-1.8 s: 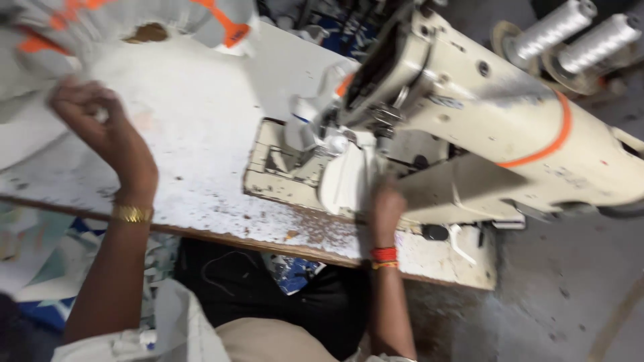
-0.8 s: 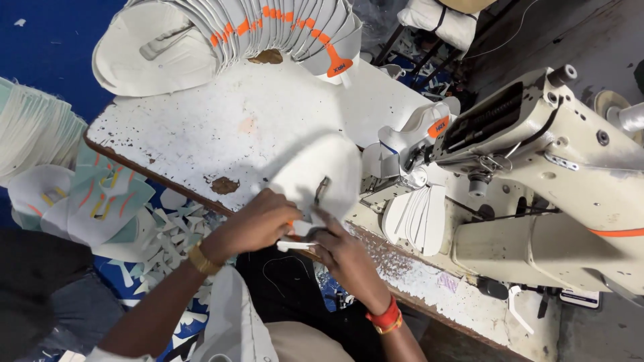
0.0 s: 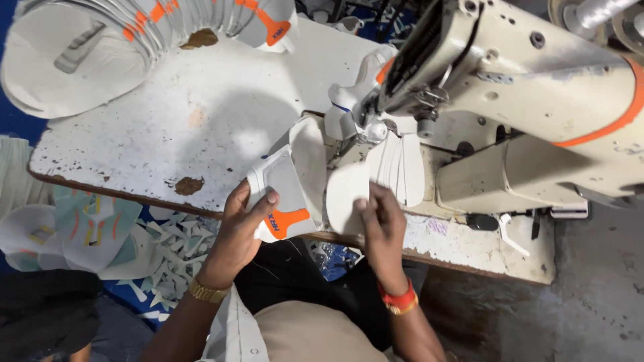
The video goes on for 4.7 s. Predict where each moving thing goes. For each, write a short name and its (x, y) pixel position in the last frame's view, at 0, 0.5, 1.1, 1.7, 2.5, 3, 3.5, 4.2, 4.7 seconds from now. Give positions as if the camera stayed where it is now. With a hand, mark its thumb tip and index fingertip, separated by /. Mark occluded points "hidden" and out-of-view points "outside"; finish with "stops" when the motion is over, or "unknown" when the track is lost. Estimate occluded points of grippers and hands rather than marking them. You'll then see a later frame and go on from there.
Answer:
grey shoe upper with orange heel tab: (289, 186) (302, 177) (315, 188) (355, 164) (346, 141) (347, 134) (347, 129) (345, 138) (339, 115)
white half-moon heel stiffener: (347, 197) (329, 149) hidden hidden hidden hidden hidden hidden hidden
left hand: (274, 198)/(281, 174) (295, 183)/(297, 158) (305, 167)/(320, 159) (366, 142)/(366, 127) (362, 115)/(361, 105) (366, 110)/(371, 96) (349, 146)/(330, 104) (354, 165)/(348, 115) (347, 125)/(338, 80)
right hand: (353, 205)/(356, 191) (326, 195)/(330, 163) (325, 218)/(338, 175) (363, 186)/(378, 151) (408, 153)/(412, 149) (422, 105)/(432, 93) (367, 175)/(371, 165) (344, 201)/(352, 186) (345, 160)/(350, 150)

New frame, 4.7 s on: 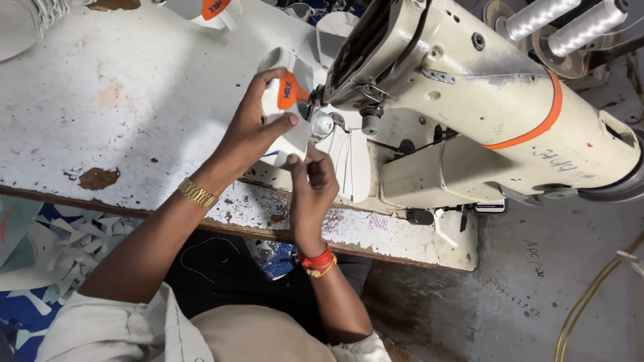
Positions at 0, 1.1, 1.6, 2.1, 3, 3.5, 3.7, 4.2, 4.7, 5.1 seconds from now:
grey shoe upper with orange heel tab: (289, 111) (314, 90) (314, 90) (314, 90) (314, 90) (314, 90) (314, 90) (314, 90) (314, 90) (328, 73)
grey shoe upper with orange heel tab: hidden hidden outside (28, 116) (234, 175) (255, 181) (257, 180) (263, 192) (298, 162) (291, 147)
white half-moon heel stiffener: hidden (386, 157) (366, 194) (265, 216) (289, 214) (281, 152) hidden hidden hidden hidden
left hand: (297, 123)/(286, 74) (252, 71)/(233, 40) outside (148, 118)/(140, 120) (217, 171)/(226, 152) (246, 183)/(250, 158) (251, 179)/(257, 154) (271, 164)/(280, 149) (319, 141)/(316, 118) (318, 123)/(324, 108)
right hand: (294, 159)/(300, 149) (380, 176)/(387, 171) (385, 206)/(380, 194) (278, 224)/(277, 219) (298, 220)/(296, 212) (291, 199)/(290, 166) (273, 213)/(286, 168) (282, 221)/(299, 175) (315, 191)/(332, 155) (303, 171)/(328, 142)

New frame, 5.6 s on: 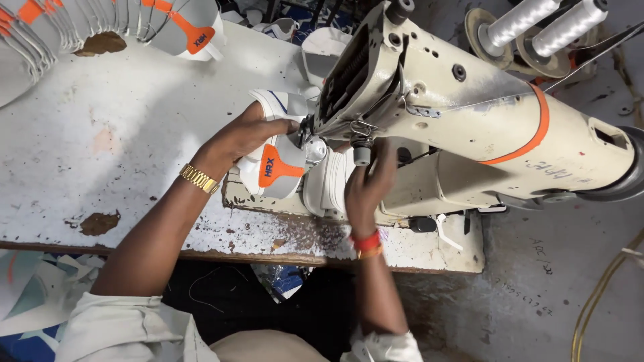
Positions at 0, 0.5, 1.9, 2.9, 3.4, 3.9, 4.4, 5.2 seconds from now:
grey shoe upper with orange heel tab: (317, 73) (334, 49) hidden hidden hidden hidden hidden hidden
grey shoe upper with orange heel tab: (277, 151) (279, 154) (267, 160) (284, 124) stops
grey shoe upper with orange heel tab: hidden hidden hidden hidden hidden outside (120, 157) (212, 218)
white half-moon heel stiffener: hidden hidden hidden (351, 184) (365, 163) (346, 220) (200, 284) (246, 262)
left hand: (289, 128)/(300, 118) (291, 128)/(295, 113) (273, 183)/(264, 134) (312, 115)/(317, 51) (41, 72)/outside outside (173, 219)/(174, 217) (190, 232)/(202, 207)
right hand: (360, 150)/(368, 135) (349, 115)/(355, 105) (270, 221)/(280, 210) (350, 181)/(358, 174) (371, 188)/(377, 182) (347, 237)/(348, 223) (227, 281)/(218, 278) (264, 266)/(264, 263)

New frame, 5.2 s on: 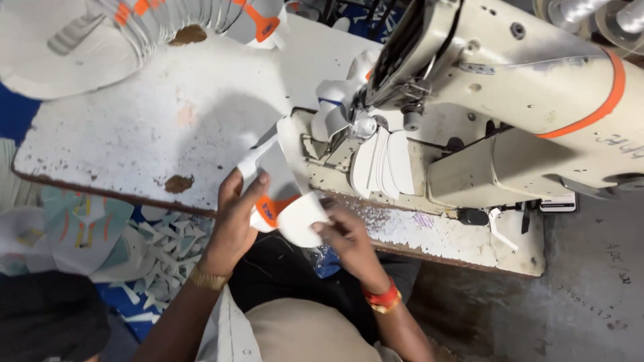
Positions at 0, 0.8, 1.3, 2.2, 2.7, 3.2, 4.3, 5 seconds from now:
grey shoe upper with orange heel tab: (277, 176) (293, 182) (310, 180) (333, 140) (336, 126) (333, 135) (325, 135) (336, 103)
left hand: (261, 180)/(271, 162) (286, 174)/(294, 156) (319, 153)/(324, 140) (350, 115)/(349, 109) (352, 104)/(357, 90) (342, 113)/(343, 111) (328, 156)/(324, 110) (345, 95)/(332, 52)
right hand: (319, 225)/(319, 224) (301, 214)/(317, 166) (328, 209)/(343, 166) (343, 161)/(363, 140) (418, 102)/(428, 86) (444, 96)/(444, 85) (325, 194)/(330, 190) (351, 140)/(353, 131)

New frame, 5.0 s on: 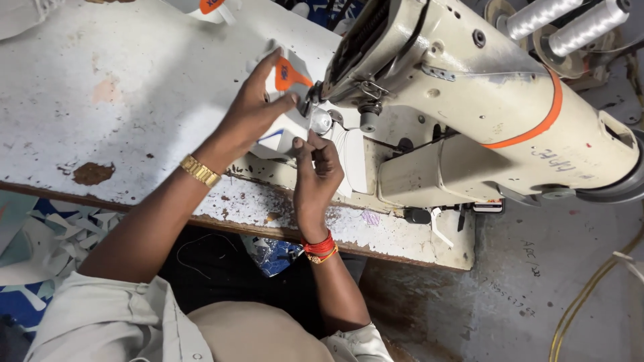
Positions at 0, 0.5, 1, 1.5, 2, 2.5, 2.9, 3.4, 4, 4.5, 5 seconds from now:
grey shoe upper with orange heel tab: (285, 106) (300, 97) (294, 96) stops
grey shoe upper with orange heel tab: hidden hidden hidden outside outside (219, 177) (218, 189) (228, 202) (250, 189) (268, 195) (295, 161)
white half-moon heel stiffener: hidden (360, 161) (363, 152) (373, 173) (301, 209) (214, 250) (260, 218) (299, 191) hidden hidden hidden
left hand: (294, 99)/(279, 52) (326, 85)/(335, 19) (126, 79)/(79, 46) outside (115, 94)/(102, 92) (186, 240)/(197, 216) (158, 210)/(176, 200) (219, 199)/(226, 170) (239, 181)/(244, 155) (260, 161)/(272, 151) (301, 137)/(300, 121)
right hand: (301, 146)/(303, 136) (361, 159)/(374, 151) (359, 181)/(384, 165) (374, 184)/(375, 180) (331, 221)/(313, 212) (240, 246)/(228, 236) (267, 225)/(267, 220) (303, 202)/(315, 173) (251, 220)/(270, 165) (274, 221)/(290, 172) (300, 189)/(317, 150)

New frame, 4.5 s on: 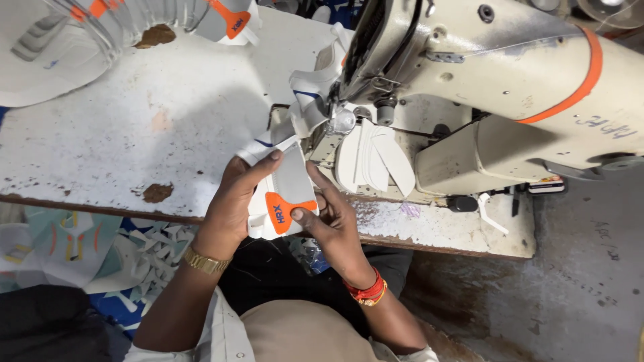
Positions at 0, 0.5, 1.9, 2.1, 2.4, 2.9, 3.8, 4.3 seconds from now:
grey shoe upper with orange heel tab: (315, 85) (315, 85) (372, 29) (368, 13) hidden hidden hidden hidden
grey shoe upper with orange heel tab: (280, 186) (310, 153) (307, 132) (307, 131) (302, 139) (292, 139) (301, 90) (312, 89)
white half-moon heel stiffener: (396, 164) (396, 164) (396, 164) (396, 164) (396, 164) (396, 164) (396, 164) (389, 145)
left hand: (274, 155)/(289, 145) (317, 128)/(317, 113) (315, 107)/(323, 92) (304, 123)/(296, 117) (296, 150)/(266, 103) (297, 165)/(289, 119) (312, 86)/(286, 27) (284, 66)/(257, 24)
right hand: (293, 213)/(309, 164) (320, 181)/(336, 140) (417, 84)/(406, 81) (393, 130)/(389, 130) (321, 188)/(327, 177) (298, 202)/(305, 190) (324, 149)/(327, 144) (387, 170)/(394, 159)

